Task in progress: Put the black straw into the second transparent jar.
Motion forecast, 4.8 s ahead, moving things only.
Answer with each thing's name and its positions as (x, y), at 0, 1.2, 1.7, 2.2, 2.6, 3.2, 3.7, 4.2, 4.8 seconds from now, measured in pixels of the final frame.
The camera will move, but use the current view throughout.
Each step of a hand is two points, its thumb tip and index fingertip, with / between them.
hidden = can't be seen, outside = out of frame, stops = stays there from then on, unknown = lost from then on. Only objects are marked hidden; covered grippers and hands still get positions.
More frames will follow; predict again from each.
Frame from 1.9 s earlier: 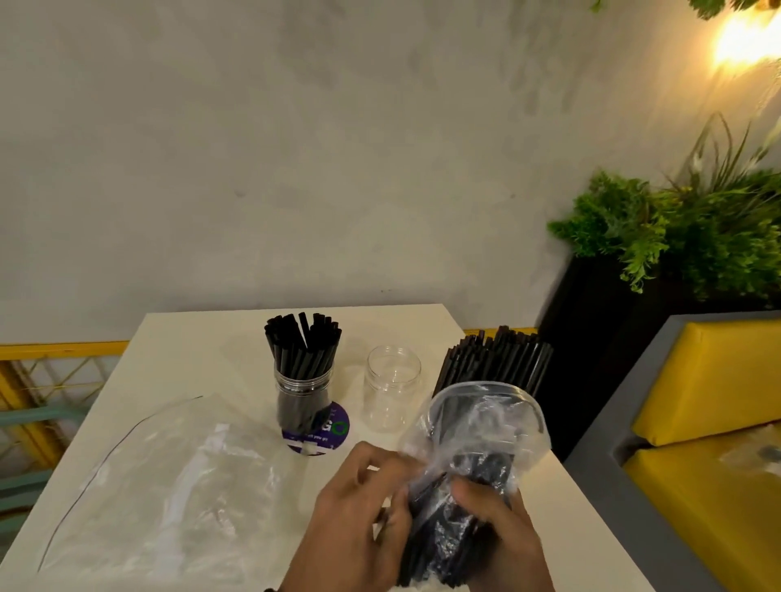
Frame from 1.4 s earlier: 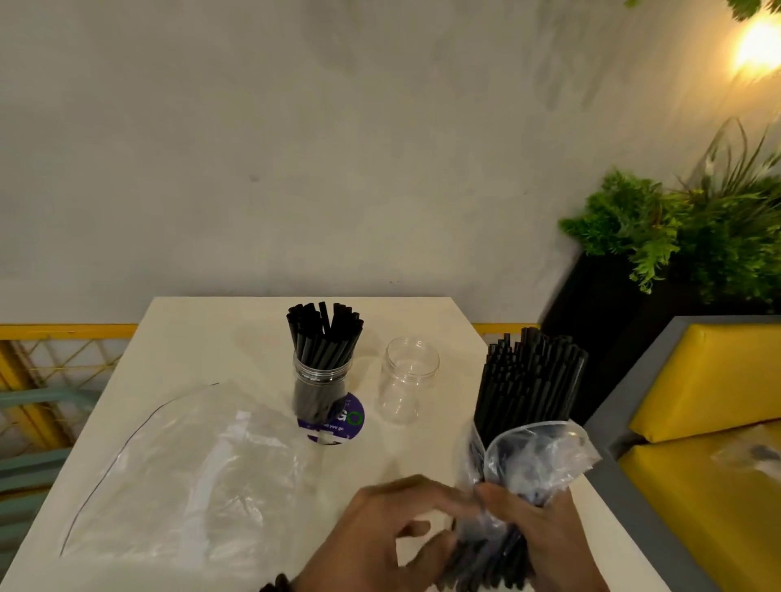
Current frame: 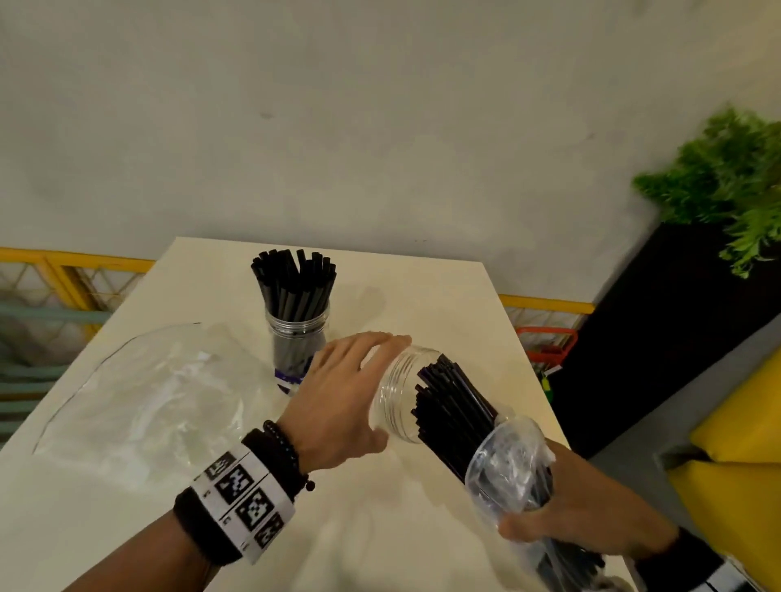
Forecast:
bundle of black straws: (488, 452) (399, 422) (379, 368) (370, 359) (391, 368) (379, 347) (373, 353) (370, 342) (377, 339)
clear plastic straw bag: (519, 488) (393, 422) (343, 373) (359, 359) (378, 345) (407, 294) (434, 281) (561, 264) (360, 511)
transparent jar: (393, 391) (366, 452) (355, 450) (346, 430) (350, 434) (350, 415) (353, 419) (348, 414) (354, 410)
left hand: (387, 441)/(407, 338) (378, 511)/(379, 389) (364, 491)/(366, 379) (371, 465)/(351, 355) (370, 458)/(364, 376) (368, 441)/(347, 335) (371, 441)/(353, 338) (368, 432)/(349, 345) (372, 427)/(357, 340)
right hand: (493, 527)/(485, 443) (425, 467)/(392, 369) (334, 362)/(354, 258) (337, 314)/(365, 261) (352, 216)/(399, 254) (416, 177)/(405, 193) (457, 173)/(442, 201) (679, 228)/(652, 257) (383, 528)/(415, 470)

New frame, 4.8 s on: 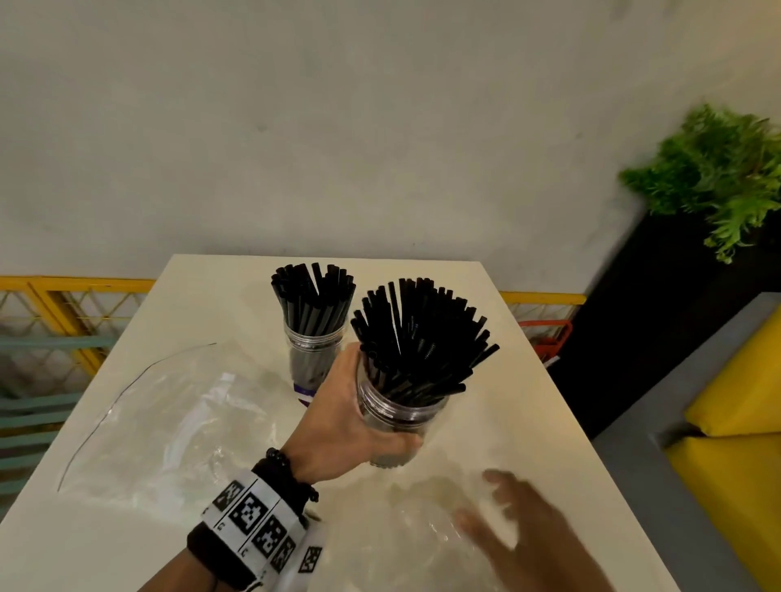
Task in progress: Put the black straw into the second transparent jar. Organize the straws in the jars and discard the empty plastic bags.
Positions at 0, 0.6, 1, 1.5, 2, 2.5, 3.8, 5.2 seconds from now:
bundle of black straws: (412, 349) (437, 358) (404, 345) (413, 359) (401, 348) (420, 354) (418, 357) (414, 339)
transparent jar: (394, 421) (413, 407) (400, 397) (408, 402) (399, 403) (407, 401) (409, 404) (408, 381)
left hand: (417, 437)/(392, 352) (438, 423)/(432, 364) (417, 411)/(394, 330) (434, 407)/(408, 338) (424, 399)/(409, 334) (425, 400)/(406, 333) (433, 405)/(410, 336) (433, 382)/(403, 318)
right hand: (453, 536)/(461, 475) (410, 296)/(413, 311) (401, 397)/(395, 298) (396, 304)/(408, 308) (388, 375)/(383, 324) (415, 308)/(414, 320) (409, 305)/(428, 306) (405, 291)/(421, 296)

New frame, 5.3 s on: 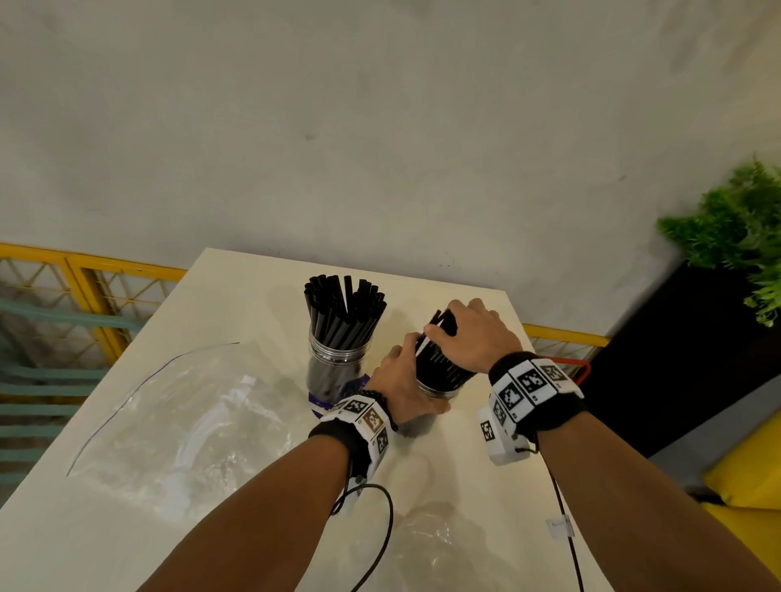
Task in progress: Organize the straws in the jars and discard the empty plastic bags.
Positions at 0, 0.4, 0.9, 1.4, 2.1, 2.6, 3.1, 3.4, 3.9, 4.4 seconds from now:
bundle of black straws: (439, 364) (434, 355) (451, 343) (438, 349) (443, 349) (453, 336) (459, 330) stops
transparent jar: (425, 405) (428, 403) (432, 389) (433, 389) (435, 388) (435, 384) (431, 385) (429, 385) stops
bundle of black straws: (343, 322) (343, 322) (343, 322) (343, 322) (343, 322) (343, 322) (330, 312) (338, 320) (364, 326) (351, 334)
left hand: (453, 406)/(425, 340) (461, 399)/(424, 340) (456, 381)/(424, 329) (455, 384)/(424, 329) (459, 385)/(423, 329) (466, 384)/(410, 307) (326, 373)/(283, 343) (364, 366)/(339, 312) stops
right hand: (428, 325)/(442, 318) (421, 328)/(428, 302) (441, 282)/(435, 308) (420, 316)/(431, 308) (438, 308)/(438, 314) (465, 276)/(456, 289) (308, 319)/(326, 276) (291, 299)/(312, 277) (318, 262)/(342, 263) (337, 288)/(345, 293)

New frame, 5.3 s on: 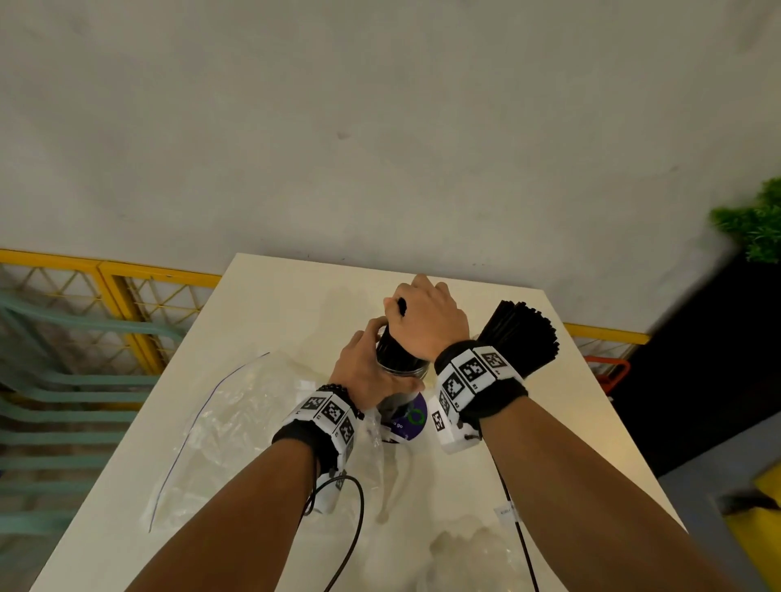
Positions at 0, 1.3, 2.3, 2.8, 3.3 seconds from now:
clear plastic straw bag: (473, 559) (473, 559) outside (731, 473) outside
clear zip bag with blue seal: (238, 433) (238, 433) (366, 492) outside outside
left hand: (419, 383)/(391, 322) (428, 388)/(376, 308) (340, 503)/(338, 510) outside outside
right hand: (391, 296)/(396, 304) (383, 299)/(386, 295) outside outside outside

